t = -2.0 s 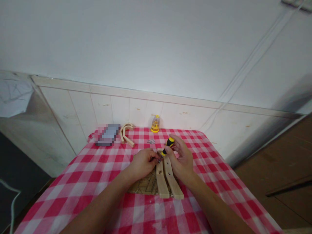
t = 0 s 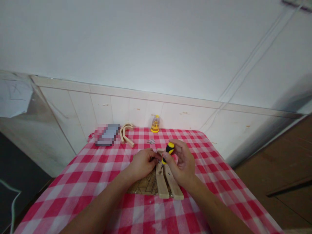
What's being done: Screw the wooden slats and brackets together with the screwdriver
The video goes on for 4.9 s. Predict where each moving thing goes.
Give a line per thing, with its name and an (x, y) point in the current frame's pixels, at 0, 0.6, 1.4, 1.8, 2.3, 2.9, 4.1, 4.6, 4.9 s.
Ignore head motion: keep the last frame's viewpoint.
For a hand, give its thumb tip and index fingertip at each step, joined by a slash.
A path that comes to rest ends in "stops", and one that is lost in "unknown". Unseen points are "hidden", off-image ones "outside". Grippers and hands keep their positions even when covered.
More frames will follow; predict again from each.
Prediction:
yellow and black screwdriver: (167, 155) (164, 157) (165, 157) (167, 148) (166, 147) (165, 148) (167, 153) (165, 156) (164, 158)
right hand: (166, 152)/(169, 142) (163, 155)/(165, 144) (163, 154)/(164, 144) (167, 146)/(170, 136) (166, 146)/(167, 133) (163, 146)/(166, 136) (167, 150)/(168, 139) (165, 153)/(165, 142) (163, 155)/(163, 145)

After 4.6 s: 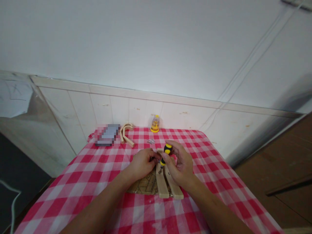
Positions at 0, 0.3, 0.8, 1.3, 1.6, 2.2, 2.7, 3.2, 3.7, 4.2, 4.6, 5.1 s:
yellow and black screwdriver: (165, 156) (164, 158) (165, 156) (167, 149) (166, 148) (165, 148) (165, 149) (165, 149) (166, 153) stops
right hand: (164, 153)/(165, 141) (162, 155)/(163, 145) (162, 152)/(165, 143) (167, 146)/(170, 136) (166, 146)/(167, 135) (165, 146)/(166, 135) (164, 146)/(165, 137) (165, 147)/(167, 137) (165, 150)/(167, 138) (164, 154)/(164, 141) (162, 154)/(164, 144) (163, 152)/(166, 143)

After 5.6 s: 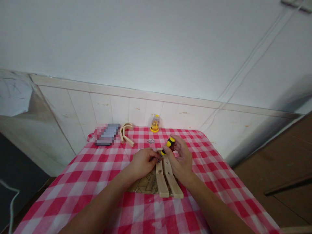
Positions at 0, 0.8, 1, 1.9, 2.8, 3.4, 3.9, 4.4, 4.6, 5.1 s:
yellow and black screwdriver: (167, 148) (165, 147) (165, 147) (168, 151) (164, 156) (165, 156) (168, 147) stops
right hand: (166, 146)/(169, 135) (164, 145)/(167, 136) (164, 145)/(167, 136) (166, 148)/(170, 139) (163, 153)/(164, 143) (163, 153)/(166, 144) (167, 145)/(170, 136) (165, 146)/(166, 133) (164, 146)/(166, 135) (163, 145)/(167, 136)

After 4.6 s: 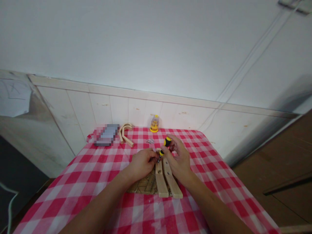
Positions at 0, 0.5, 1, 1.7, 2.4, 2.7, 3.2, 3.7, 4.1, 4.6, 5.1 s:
yellow and black screwdriver: (165, 148) (165, 148) (167, 149) (165, 157) (165, 156) (168, 147) (166, 147) (164, 148) (164, 148) (166, 149) (166, 155)
right hand: (164, 146)/(165, 135) (163, 145)/(167, 136) (167, 148)/(170, 138) (164, 155)/(165, 143) (163, 153)/(166, 143) (168, 146)/(173, 136) (166, 146)/(168, 135) (164, 146)/(167, 136) (164, 146)/(167, 138) (166, 147)/(170, 138) (165, 151)/(168, 141)

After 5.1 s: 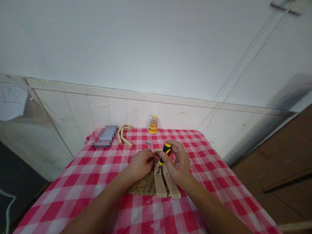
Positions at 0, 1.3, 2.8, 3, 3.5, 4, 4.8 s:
yellow and black screwdriver: (164, 155) (164, 148) (164, 149) (167, 153) (164, 156) stops

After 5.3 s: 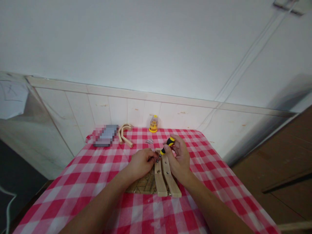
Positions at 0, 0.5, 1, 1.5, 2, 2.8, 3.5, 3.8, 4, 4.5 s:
yellow and black screwdriver: (167, 147) (163, 147) (162, 147) (162, 147) (162, 147) (165, 153) (163, 156) (163, 155) (163, 154) (166, 147)
right hand: (166, 145)/(170, 135) (164, 147)/(164, 134) (162, 146)/(160, 134) (162, 146)/(161, 134) (162, 147)/(161, 134) (164, 152)/(166, 141) (164, 155)/(163, 142) (162, 153)/(163, 142) (162, 152)/(163, 142) (166, 146)/(170, 137)

